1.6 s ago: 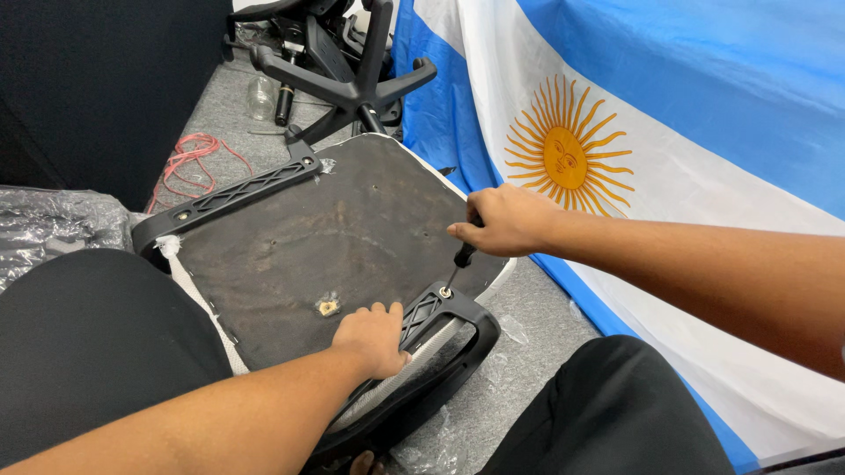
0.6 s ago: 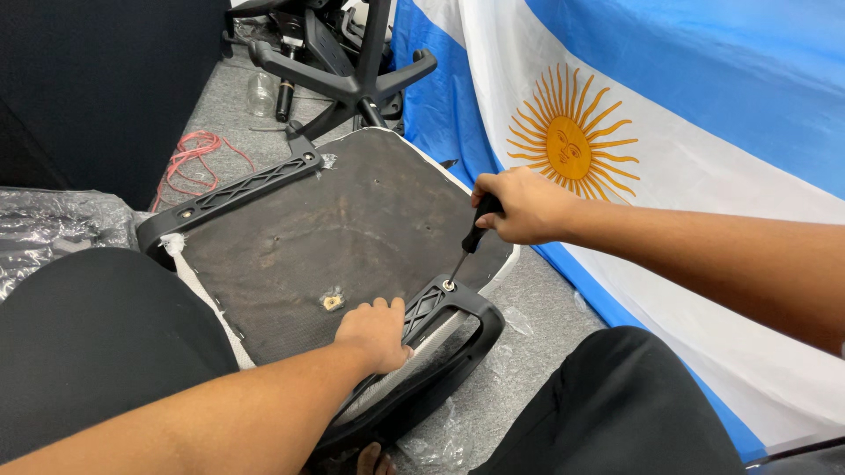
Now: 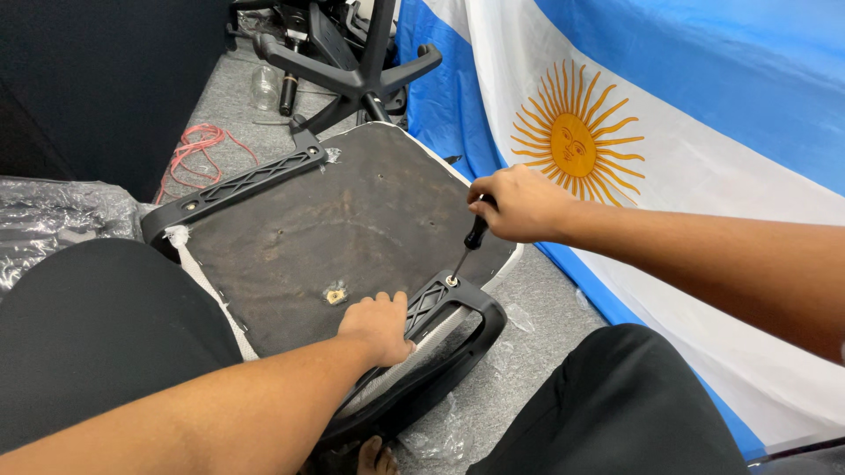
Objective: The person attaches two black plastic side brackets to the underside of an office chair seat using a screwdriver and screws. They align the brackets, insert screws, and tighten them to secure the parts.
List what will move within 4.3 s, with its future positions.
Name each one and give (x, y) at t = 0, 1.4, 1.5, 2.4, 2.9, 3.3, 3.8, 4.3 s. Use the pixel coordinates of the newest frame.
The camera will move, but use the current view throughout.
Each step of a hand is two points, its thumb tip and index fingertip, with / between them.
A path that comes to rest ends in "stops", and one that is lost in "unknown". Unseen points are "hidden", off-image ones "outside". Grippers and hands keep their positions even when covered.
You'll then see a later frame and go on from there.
right hand: (476, 210)/(477, 201) (493, 207)/(495, 192) (488, 206)/(489, 188) (477, 207)/(496, 203) (478, 201)/(493, 193) (459, 207)/(474, 185) (475, 205)/(475, 189) (477, 199)/(486, 188)

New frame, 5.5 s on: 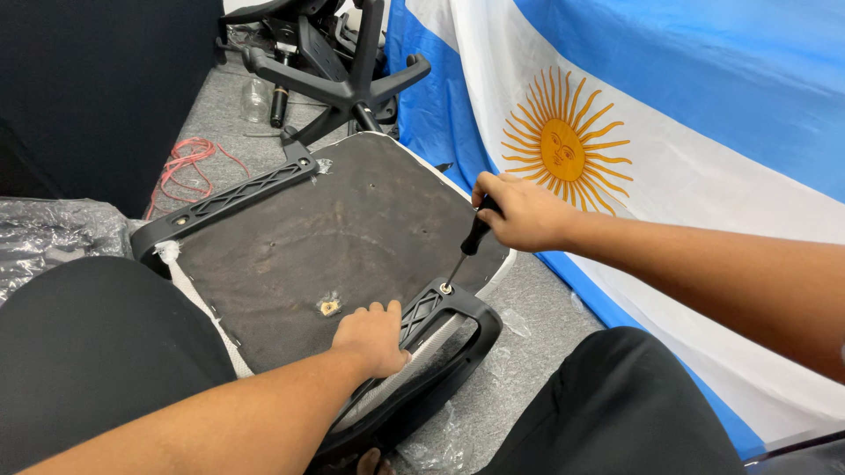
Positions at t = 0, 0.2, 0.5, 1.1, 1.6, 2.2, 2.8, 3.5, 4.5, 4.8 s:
black-handled screwdriver: (471, 243) (472, 243) (468, 242) (463, 245) (466, 244) (465, 245) (455, 241) (449, 252) (460, 277) (460, 276)
left hand: (407, 361)/(389, 319) (406, 361)/(389, 317) (407, 360)/(390, 315) (399, 350)/(390, 329) (408, 354)/(384, 329) (475, 331)/(441, 336) (374, 316)/(394, 324) (379, 320)/(409, 355) (411, 327)/(411, 343) (413, 328)/(413, 341)
right hand: (479, 215)/(480, 202) (470, 212)/(493, 209) (471, 214)/(476, 196) (458, 216)/(479, 211) (471, 208)/(477, 202) (473, 229)/(467, 203) (458, 221)/(453, 190) (433, 228)/(452, 208) (480, 276)/(470, 270) (470, 269)/(474, 266)

